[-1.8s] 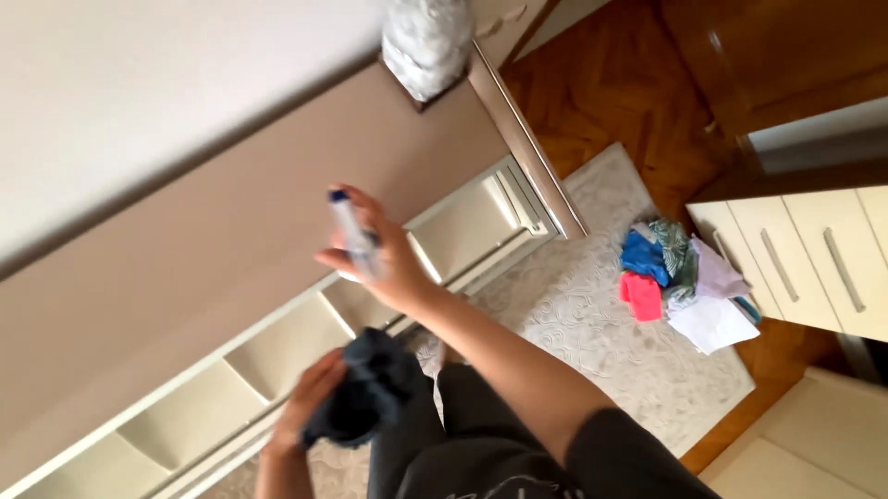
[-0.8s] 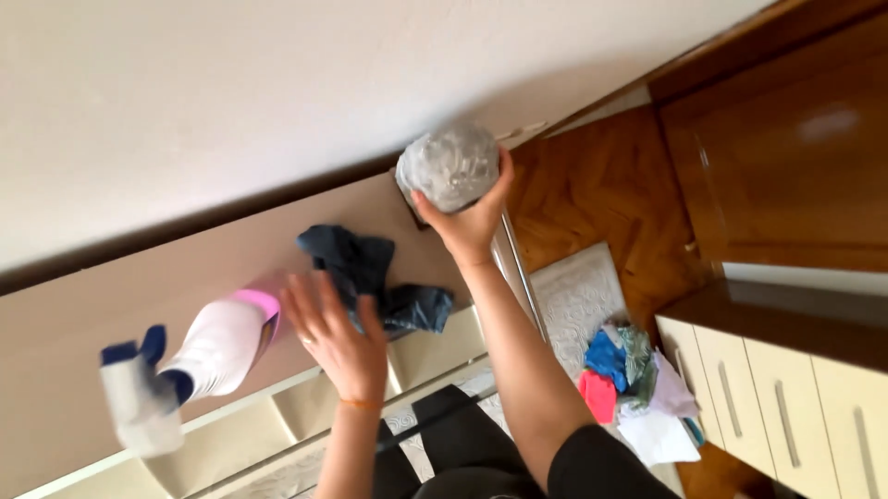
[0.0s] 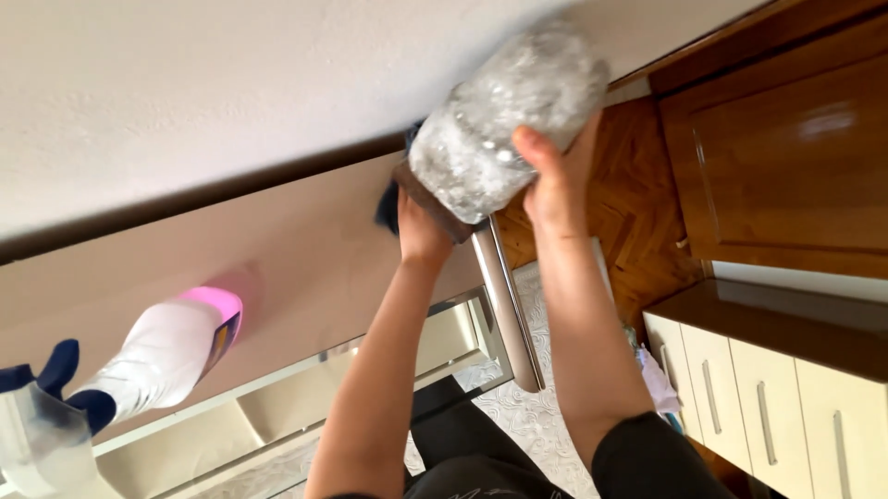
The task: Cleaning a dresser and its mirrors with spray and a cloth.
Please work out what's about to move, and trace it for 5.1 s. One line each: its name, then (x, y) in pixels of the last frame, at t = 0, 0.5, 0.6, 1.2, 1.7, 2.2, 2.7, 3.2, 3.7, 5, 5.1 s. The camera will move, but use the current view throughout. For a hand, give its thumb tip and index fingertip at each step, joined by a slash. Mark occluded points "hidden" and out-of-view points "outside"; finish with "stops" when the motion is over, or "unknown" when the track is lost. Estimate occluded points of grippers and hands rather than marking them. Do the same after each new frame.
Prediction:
dark blue cleaning cloth: (393, 201) (471, 355) (458, 380) (355, 402) (484, 286) (458, 130) (516, 335) (189, 481) outside (497, 356) (498, 366)
grey rock lamp on wooden base: (502, 125) (460, 144) (451, 152) (419, 159) (405, 183) stops
left hand: (465, 200)/(455, 165) (470, 374)/(487, 349) (470, 394)/(488, 370) (334, 409)/(336, 377) (506, 304)/(487, 275) (472, 170)/(467, 123) (518, 381)/(520, 353) outside/(206, 488) outside (509, 387)/(504, 358) (486, 393)/(479, 367)
right hand: (525, 140)/(578, 75) (434, 167)/(521, 108) (422, 172)/(509, 116) (380, 195)/(483, 155) (557, 332)/(591, 305) (599, 334)/(606, 324) (561, 404)/(566, 395) outside outside outside outside

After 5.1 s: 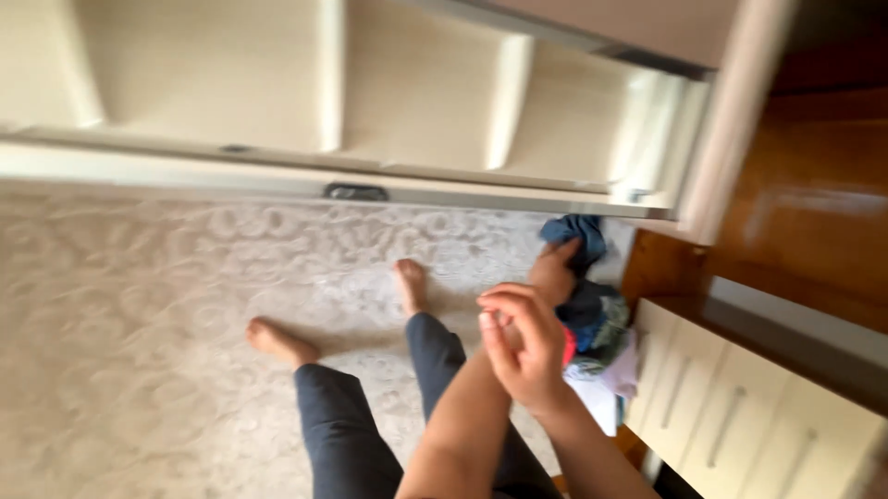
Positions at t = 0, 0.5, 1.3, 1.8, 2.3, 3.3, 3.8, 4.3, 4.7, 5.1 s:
dark blue cleaning cloth: (574, 238) (114, 183) (166, 169) (352, 216) (256, 164) (196, 379) outside outside outside outside
left hand: (544, 264)/(549, 234) (216, 177)/(154, 154) (250, 171)/(198, 154) (352, 217)/(356, 206) (304, 175)/(272, 145) (175, 417)/(162, 376) outside outside outside outside
right hand: (486, 313)/(487, 300) (300, 362)/(295, 353) (302, 314)/(297, 306) (330, 296)/(326, 290) (315, 291)/(311, 287) (165, 469)/(142, 429) outside outside unknown

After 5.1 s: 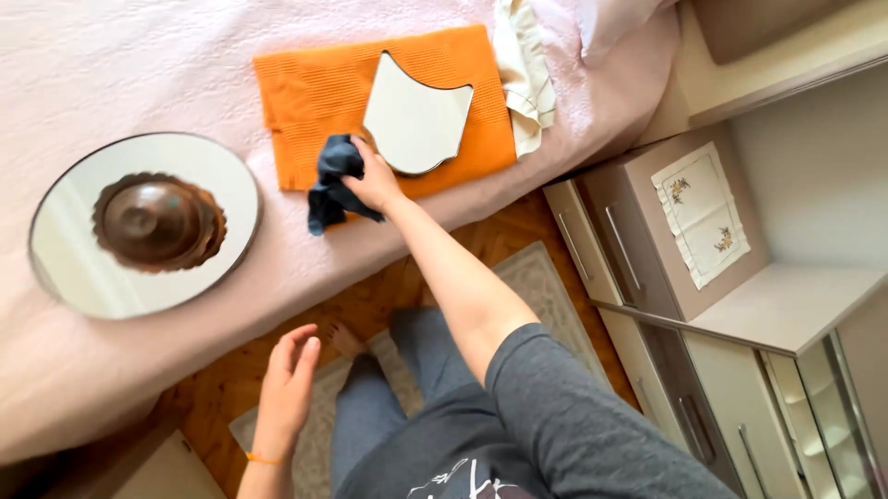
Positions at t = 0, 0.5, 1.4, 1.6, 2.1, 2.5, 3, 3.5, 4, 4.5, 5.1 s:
white and pink spray bottle: outside outside outside outside outside outside outside outside outside (796, 334) (870, 374)
dark blue cleaning cloth: (339, 183) (334, 155) stops
long cream embroidered runner: (524, 72) (520, 61) (673, 274) (721, 373) outside outside outside (878, 450) (864, 435) (853, 440) (882, 452)
left hand: (313, 343)/(316, 330) (406, 181)/(407, 178) (643, 313)/(650, 232) (681, 405)/(720, 329) (744, 403)/(758, 406) (841, 399)/(842, 389) (885, 387)/outside (872, 483)/outside outside (797, 344)/(795, 324) (841, 404)/(841, 385)
right hand: (345, 175)/(353, 141) (511, 138)/(511, 121) (841, 300)/(860, 283) outside outside outside outside outside outside/(855, 498) outside (879, 492)/(887, 491)

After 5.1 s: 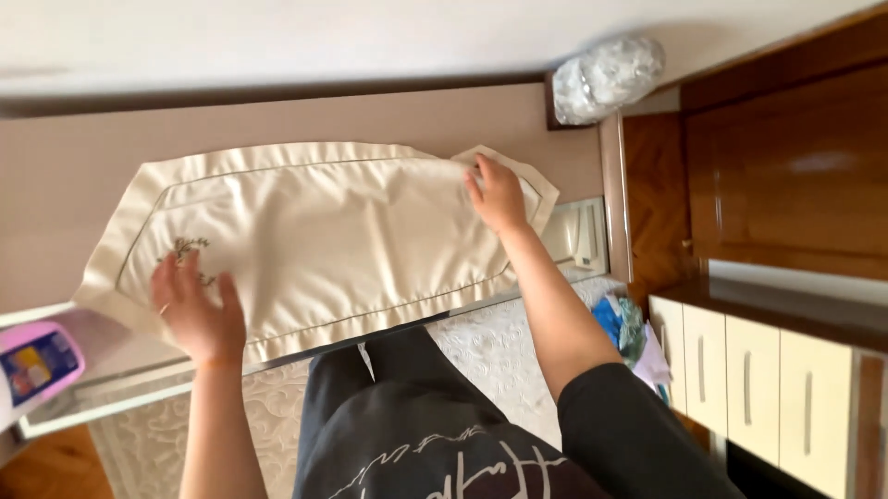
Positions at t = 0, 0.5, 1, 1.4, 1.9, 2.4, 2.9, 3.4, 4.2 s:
long cream embroidered runner: (326, 247) (323, 232) (172, 246) stops
left hand: (218, 282)/(184, 263) (244, 265)/(196, 229) (260, 328)/(225, 299) (266, 356)/(218, 330) outside outside outside outside outside
right hand: (467, 176)/(480, 150) (459, 184)/(485, 141) (485, 257)/(512, 231) (453, 278)/(484, 246) outside outside outside outside outside

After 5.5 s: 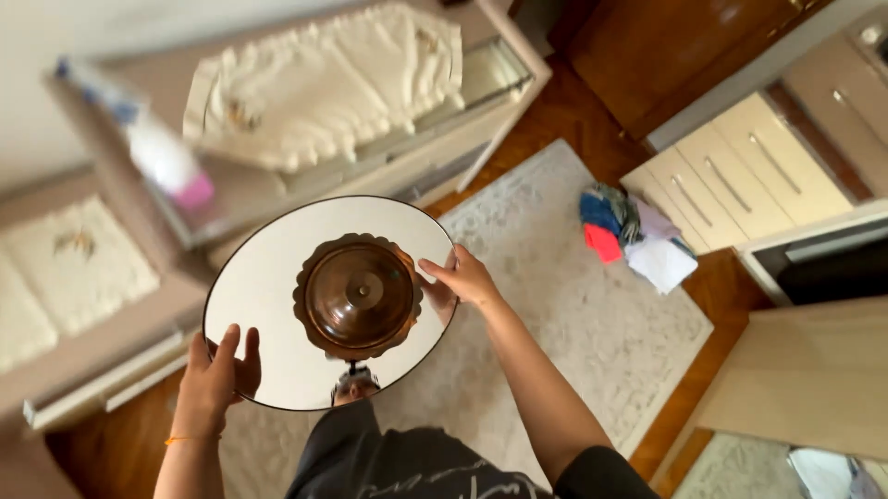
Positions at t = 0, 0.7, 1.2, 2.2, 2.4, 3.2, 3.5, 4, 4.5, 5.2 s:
oval mirror tray with copper dish: (333, 301) (342, 61) (335, 54) (346, 38) stops
shield-shaped mirror tray: outside outside outside outside outside outside outside outside outside (293, 182)
left hand: (232, 331)/(225, 344) (271, 88)/(265, 111) (272, 76)/(266, 93) (196, 258)/(182, 264) (145, 451)/(129, 460) outside outside outside outside (224, 230)/(216, 205)
right hand: (423, 264)/(445, 261) (405, 34)/(422, 52) (395, 35)/(416, 46) (169, 194)/(119, 154) (102, 375)/(40, 369) outside outside outside outside (376, 217)/(361, 224)

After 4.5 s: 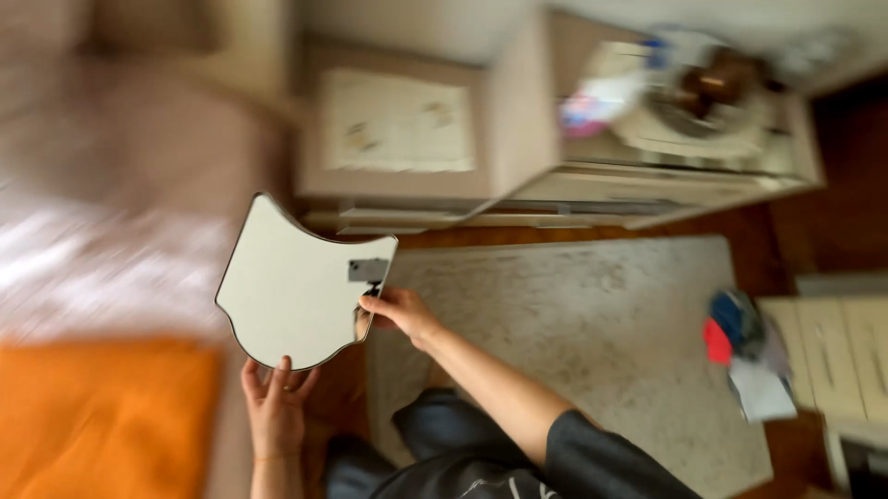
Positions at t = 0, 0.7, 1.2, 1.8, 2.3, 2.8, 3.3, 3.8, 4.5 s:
white and pink spray bottle: (605, 103) (605, 103) (605, 103) (605, 103) (605, 103) (605, 103) (610, 92) (669, 199) (608, 463)
shield-shaped mirror tray: (301, 288) (711, 170) (664, 58) (621, 60) (625, 59) stops
left hand: (281, 367)/(260, 353) (648, 176)/(631, 155) (637, 100)/(608, 86) (592, 96)/(574, 82) (593, 97)/(578, 85) (595, 131)/(577, 114) (596, 191)/(579, 192) (669, 240)/(626, 214) (620, 459)/(592, 475)
right hand: (365, 301)/(360, 302) (720, 223)/(683, 221) (674, 115)/(645, 121) (629, 108)/(605, 117) (628, 111)/(608, 128) (634, 114)/(623, 136) (613, 116)/(613, 77) (676, 220)/(676, 179) (626, 462)/(600, 454)

